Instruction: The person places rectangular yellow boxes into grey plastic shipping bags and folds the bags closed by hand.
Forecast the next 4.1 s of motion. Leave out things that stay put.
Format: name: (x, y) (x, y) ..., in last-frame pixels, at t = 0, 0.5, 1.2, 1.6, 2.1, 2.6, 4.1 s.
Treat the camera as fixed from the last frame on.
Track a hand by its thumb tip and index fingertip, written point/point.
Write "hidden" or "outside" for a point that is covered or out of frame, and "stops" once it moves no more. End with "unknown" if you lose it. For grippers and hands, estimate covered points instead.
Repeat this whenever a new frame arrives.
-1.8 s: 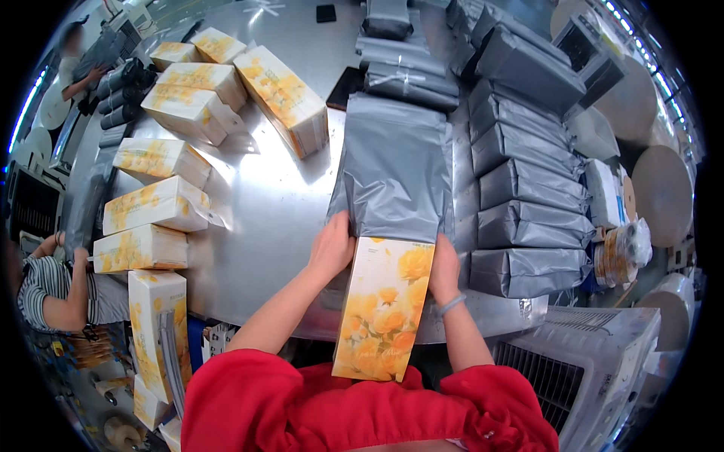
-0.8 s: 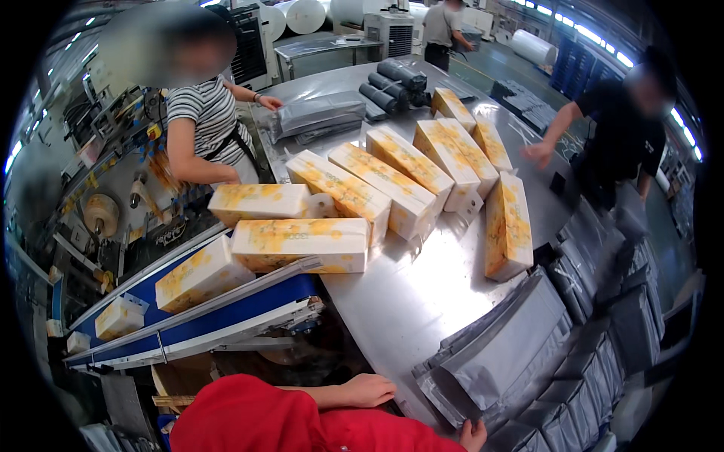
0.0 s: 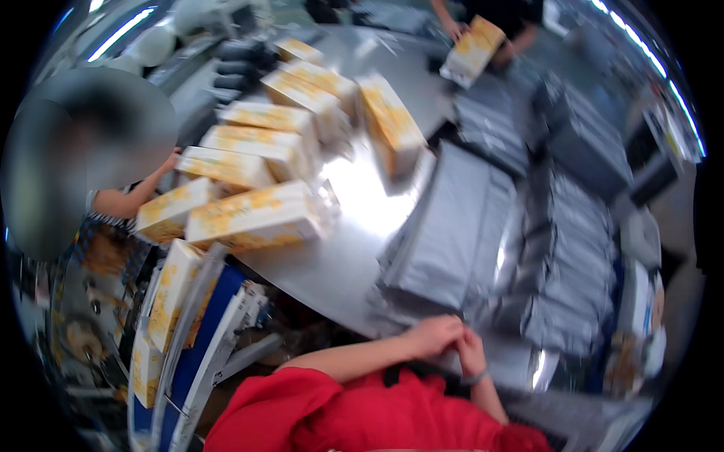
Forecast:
grey plastic shipping bag: (447, 232) (440, 237) (446, 223) (459, 206) (466, 201) (619, 163) hidden
yellow floral box: (391, 127) (391, 127) (391, 127) (391, 127) (391, 127) (391, 127) (337, 203)
yellow floral box: (255, 217) (255, 217) (255, 217) (255, 217) (255, 217) hidden (199, 187)
left hand: (452, 339)/(455, 337) (452, 328)/(453, 322) (376, 293)/(384, 292) (413, 241)/(406, 244) (425, 215)/(417, 199) (573, 152)/(599, 139) (178, 185)/(181, 198)
right hand: (456, 335)/(450, 332) (454, 335)/(452, 325) (469, 323)/(461, 315) (494, 266)/(489, 279) (480, 239)/(486, 238) (443, 264)/(461, 239) (349, 248)/(359, 199)

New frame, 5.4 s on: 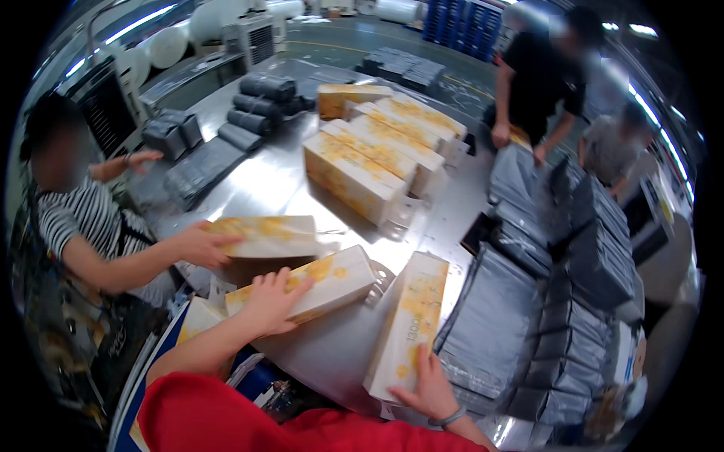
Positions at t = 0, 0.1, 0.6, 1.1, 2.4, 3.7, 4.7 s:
yellow floral box: (407, 328) (411, 328) (436, 233) (428, 231) (429, 205) (429, 205) (422, 183)
yellow floral box: (305, 288) (325, 296) (445, 165) (397, 184) (397, 184) (397, 184) hidden
yellow floral box: (199, 323) (199, 323) (199, 323) (294, 258) (366, 303) (434, 246) (454, 190)
yellow floral box: hidden hidden hidden (135, 443) (135, 443) (135, 443) (347, 296)
left hand: (292, 324)/(309, 281) (302, 323)/(317, 283) (434, 190)/(425, 166) (302, 310)/(281, 265) (367, 360)/(359, 316) (354, 347)/(349, 318) (361, 325)/(359, 287)
right hand: (389, 390)/(421, 347) (381, 407)/(405, 362) (426, 278)/(441, 242) (426, 236)/(441, 220) (386, 347)/(391, 307) (404, 266)/(414, 245) (428, 212)/(423, 191)

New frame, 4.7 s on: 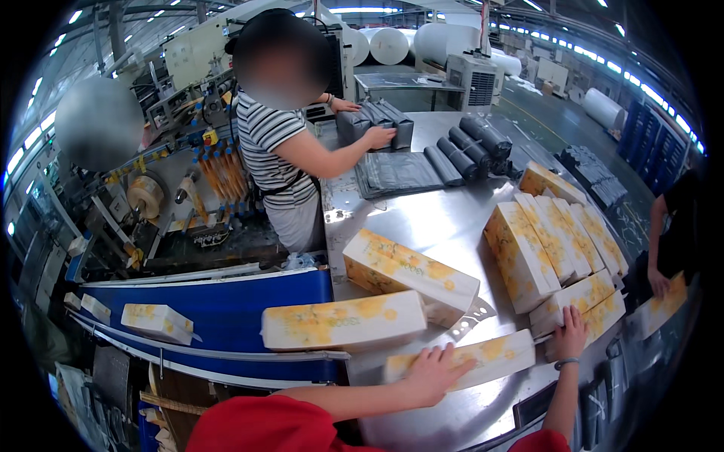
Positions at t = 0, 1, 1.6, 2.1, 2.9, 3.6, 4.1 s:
yellow floral box: (464, 362) (478, 351) (463, 396) outside outside hidden hidden
left hand: (444, 391)/(472, 360) (460, 365)/(494, 343) (447, 411)/(467, 378) outside outside outside outside
right hand: (560, 331)/(569, 310) (483, 429)/(496, 414) outside outside outside outside outside

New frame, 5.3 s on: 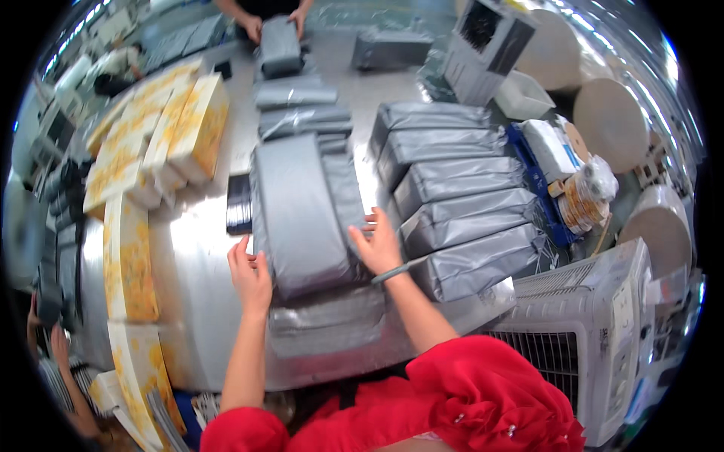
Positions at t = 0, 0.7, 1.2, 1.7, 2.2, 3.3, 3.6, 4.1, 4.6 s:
yellow floral box: (130, 258) (130, 258) (135, 249) (339, 327) (336, 350) hidden hidden hidden hidden
grey plastic shipping bag: (303, 215) (476, 283) (459, 191) stops
grey plastic shipping bag: hidden (295, 219) (295, 219) (295, 219) (300, 227) (308, 255) (309, 250) (309, 227) (300, 208)
left hand: (278, 261)/(260, 237) (481, 333)/(501, 306) (144, 263)/(118, 252) (293, 346)/(289, 324) (283, 282)/(280, 274) (369, 351)/(369, 341) (291, 427)/(292, 415) (279, 296)/(277, 300) (286, 246)/(270, 231)
right hand: (343, 234)/(359, 218) (480, 290)/(494, 273) (463, 221)/(460, 215) (362, 237)/(358, 222) (362, 273)/(365, 268) (381, 335)/(368, 325) (405, 323)/(388, 315) (381, 255)/(379, 268) (334, 231)/(340, 210)

